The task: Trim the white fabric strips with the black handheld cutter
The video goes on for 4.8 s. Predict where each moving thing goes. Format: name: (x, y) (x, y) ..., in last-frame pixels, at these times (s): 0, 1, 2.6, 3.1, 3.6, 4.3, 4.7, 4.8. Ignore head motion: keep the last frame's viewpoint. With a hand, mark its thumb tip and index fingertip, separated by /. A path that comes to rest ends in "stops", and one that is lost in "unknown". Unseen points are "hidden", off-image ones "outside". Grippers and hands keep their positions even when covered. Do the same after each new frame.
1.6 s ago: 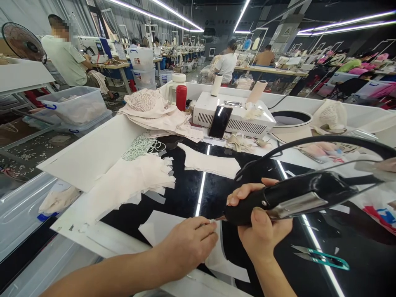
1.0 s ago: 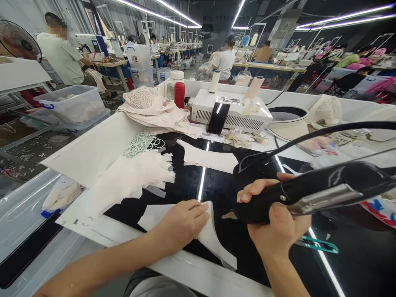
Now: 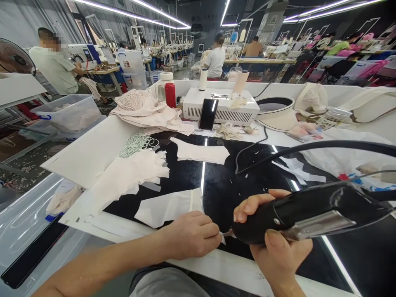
black handheld cutter: (306, 214) (308, 214) (285, 228) (280, 231) (279, 229) (277, 229) (283, 231) (284, 229)
left hand: (219, 237)/(216, 236) (218, 234)/(216, 234) (206, 227)/(207, 229) (206, 227)/(206, 229) (205, 227)/(206, 230) (204, 225)/(207, 231) (209, 234)/(207, 230) (213, 242)/(209, 228)
right hand: (266, 223)/(270, 195) (268, 221)/(276, 193) (275, 239)/(284, 202) (277, 240)/(288, 206) (276, 240)/(285, 204) (273, 236)/(284, 205) (276, 239)/(285, 205) (272, 238)/(282, 203)

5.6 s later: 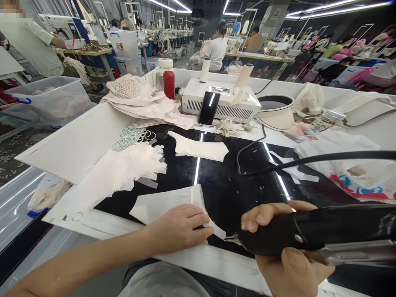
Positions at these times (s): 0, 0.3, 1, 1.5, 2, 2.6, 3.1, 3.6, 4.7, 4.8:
black handheld cutter: (319, 232) (305, 212) (297, 210) (308, 218) (315, 226) (314, 230) (321, 230) (330, 197) (288, 182) (287, 181)
white fabric piece: (176, 204) (175, 203) (175, 204) (175, 203) (175, 203) (175, 204) (173, 203) (203, 220) (190, 232) (189, 232)
left hand: (209, 239)/(212, 230) (209, 238)/(211, 230) (208, 236)/(212, 229) (208, 234)/(212, 229) (208, 238)/(212, 227) (209, 237)/(213, 227) (205, 232)/(211, 222) (200, 232)/(197, 237) (207, 226)/(217, 203) (205, 226)/(216, 204)
right hand: (284, 238)/(290, 205) (263, 214)/(278, 189) (259, 214)/(272, 189) (271, 219)/(286, 193) (280, 227)/(289, 199) (278, 235)/(285, 202) (278, 231)/(289, 202) (281, 199)/(299, 180) (251, 194)/(263, 173) (249, 193)/(263, 173)

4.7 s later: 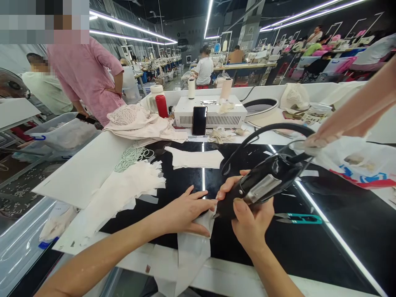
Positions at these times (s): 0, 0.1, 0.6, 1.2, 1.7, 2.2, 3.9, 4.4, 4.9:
black handheld cutter: (263, 181) (262, 181) (260, 180) (253, 181) (256, 182) (258, 185) (244, 178) (247, 175) (251, 185)
white fabric piece: (194, 246) (193, 246) (190, 246) (188, 246) (189, 246) (190, 247) hidden hidden (190, 231)
left hand: (211, 238)/(218, 212) (209, 239)/(217, 213) (206, 239)/(210, 218) (206, 238)/(206, 219) (206, 235)/(203, 221) (205, 234)/(198, 224) unknown
right hand: (234, 198)/(244, 177) (232, 196)/(243, 176) (230, 193)/(241, 176) (226, 191)/(235, 175) (226, 193)/(237, 182) (227, 197)/(236, 184) (212, 195)/(236, 177) (211, 193)/(241, 178) (221, 204)/(244, 192)

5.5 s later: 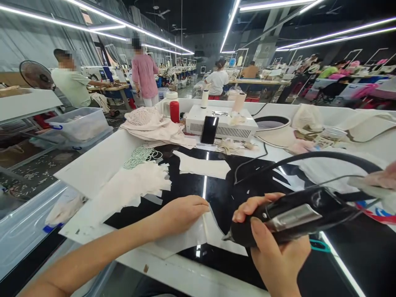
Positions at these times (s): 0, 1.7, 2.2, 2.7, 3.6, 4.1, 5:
black handheld cutter: (291, 217) hidden (296, 219) (281, 196) (259, 185) (257, 186) (273, 200)
white fabric piece: (192, 235) hidden hidden hidden (198, 243) stops

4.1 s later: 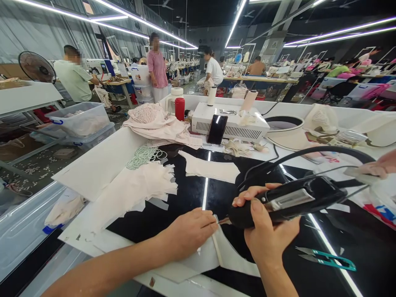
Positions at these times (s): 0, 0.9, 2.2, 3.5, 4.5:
black handheld cutter: (286, 201) (309, 220) (324, 233) (366, 266) (319, 237)
left hand: (211, 229)/(218, 228) (207, 231)/(218, 232) (205, 229)/(216, 231) (221, 256)/(229, 258) (219, 254)/(228, 256)
right hand: (249, 195)/(266, 187) (262, 209)/(283, 200) (271, 218)/(293, 209) (291, 242)/(314, 232) (266, 220)/(287, 213)

